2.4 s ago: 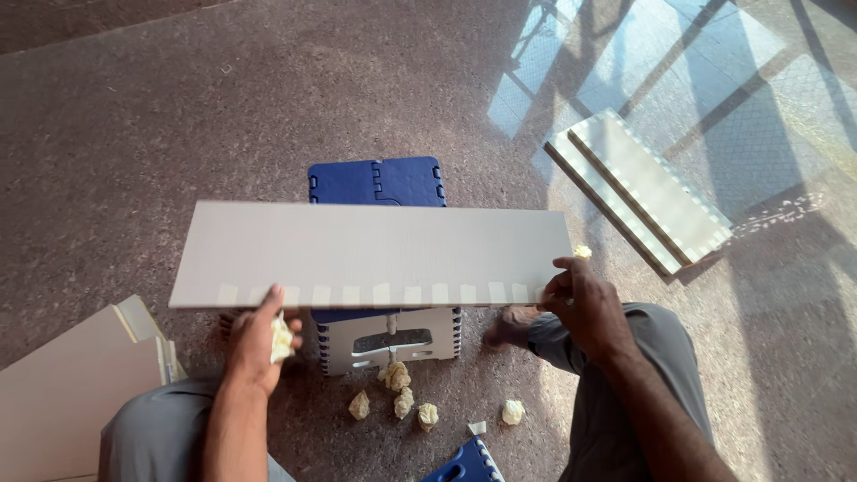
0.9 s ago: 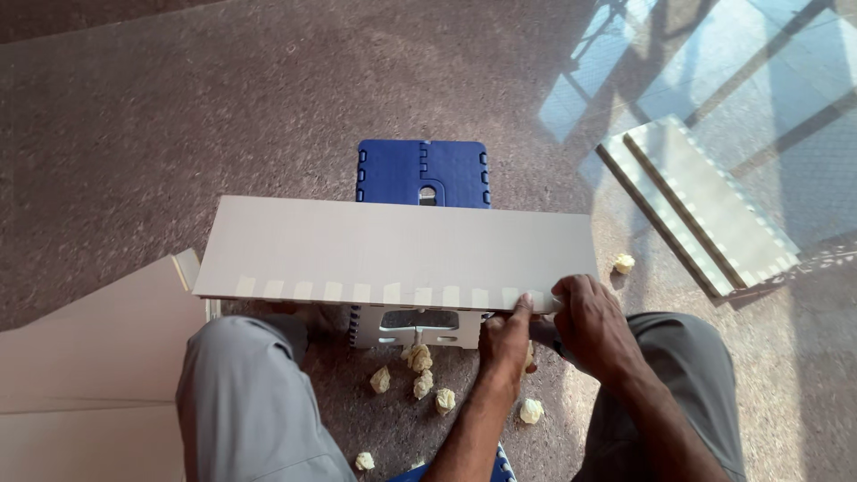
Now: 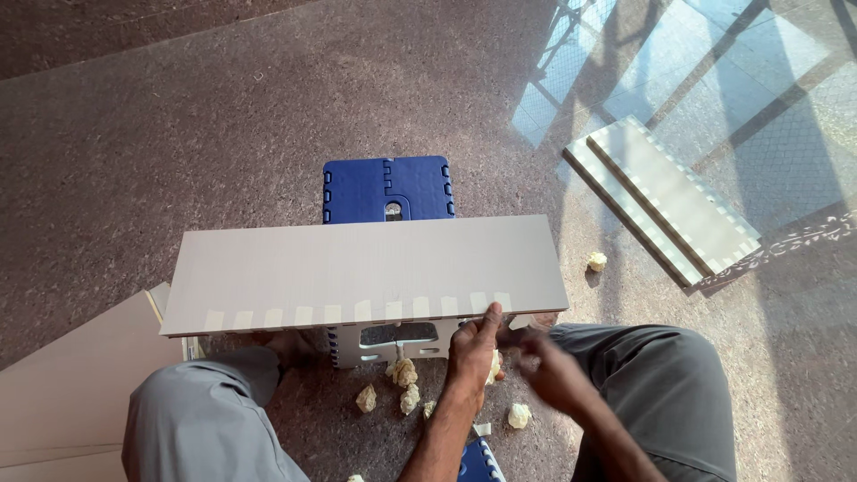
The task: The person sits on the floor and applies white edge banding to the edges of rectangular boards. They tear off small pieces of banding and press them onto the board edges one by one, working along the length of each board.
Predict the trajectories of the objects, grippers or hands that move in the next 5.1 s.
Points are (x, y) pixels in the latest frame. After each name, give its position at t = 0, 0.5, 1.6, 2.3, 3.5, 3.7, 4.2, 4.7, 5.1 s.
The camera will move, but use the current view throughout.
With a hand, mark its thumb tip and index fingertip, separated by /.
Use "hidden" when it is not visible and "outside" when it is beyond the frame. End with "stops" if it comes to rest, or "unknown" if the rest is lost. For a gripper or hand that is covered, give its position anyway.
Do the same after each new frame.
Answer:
crumpled wad of masking tape: (493, 366) (486, 407) (448, 390) (448, 399) (450, 392) (451, 393) (446, 394) stops
left hand: (497, 298)/(501, 331) (486, 359)/(492, 364) (433, 338)/(450, 349) (439, 346)/(454, 357) (438, 340)/(454, 348) (439, 341)/(454, 349) (430, 341)/(445, 350) (418, 342)/(436, 350) (407, 344)/(432, 351)
right hand: (513, 363)/(508, 342) (515, 317)/(505, 322) (539, 323)/(524, 315) (532, 322)/(523, 319) (535, 327)/(531, 312) (534, 327)/(528, 318) (532, 331)/(528, 325) (536, 333)/(531, 325) (535, 326)/(530, 316)

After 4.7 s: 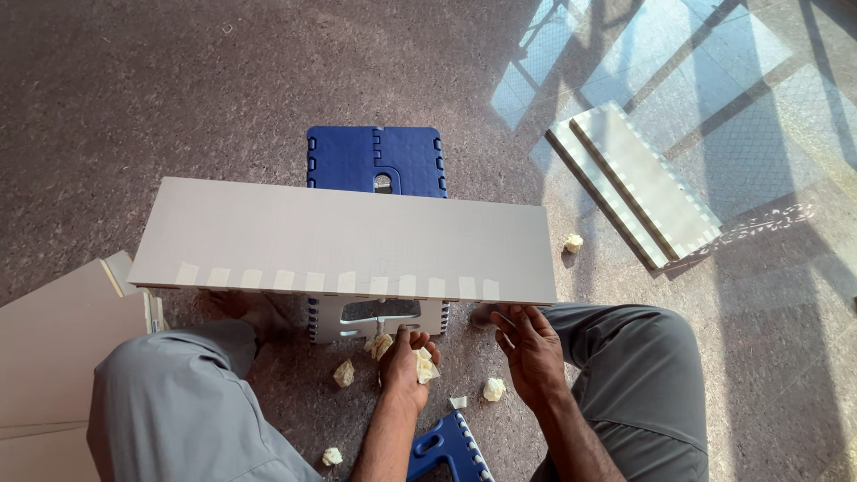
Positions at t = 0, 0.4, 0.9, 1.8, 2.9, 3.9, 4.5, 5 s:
crumpled wad of masking tape: (424, 367) (424, 368) (438, 367) (346, 336) (390, 337) (413, 370) (431, 365) (417, 333)
left hand: (402, 318)/(420, 327) (391, 321)/(416, 328) (414, 322)/(436, 317) (337, 277)/(356, 290) (389, 281)/(403, 289) (422, 303)/(422, 348) (444, 305)/(450, 333) (407, 275)/(418, 283)
right hand: (519, 312)/(514, 304) (517, 305)/(512, 295) (489, 321)/(482, 315) (475, 315)/(482, 246) (492, 286)/(497, 280) (450, 391)/(451, 381) (496, 312)/(512, 280) (485, 302)/(487, 256)

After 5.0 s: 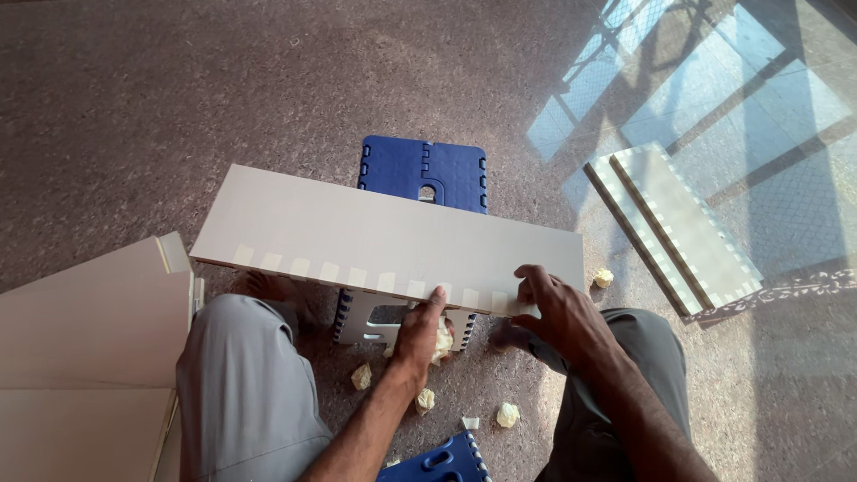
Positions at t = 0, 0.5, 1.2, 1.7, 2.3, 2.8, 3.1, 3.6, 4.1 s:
crumpled wad of masking tape: (442, 341) (444, 340) (447, 344) (443, 355) (470, 369) (429, 335) (427, 335) (430, 337) (434, 335)
left hand: (440, 283)/(448, 293) (441, 281)/(454, 313) (441, 280)/(459, 316) (458, 294)/(464, 325) (492, 320)/(499, 343) (425, 282)/(442, 306) (426, 283)/(440, 303) (429, 285)/(441, 307) (431, 288)/(448, 305)
right hand: (512, 320)/(519, 275) (525, 316)/(526, 289) (527, 346)/(523, 330) (475, 384)/(480, 366) (488, 355)/(494, 330) (506, 307)/(518, 265) (507, 308)/(514, 272) (515, 311)/(518, 274) (508, 352)/(498, 334)

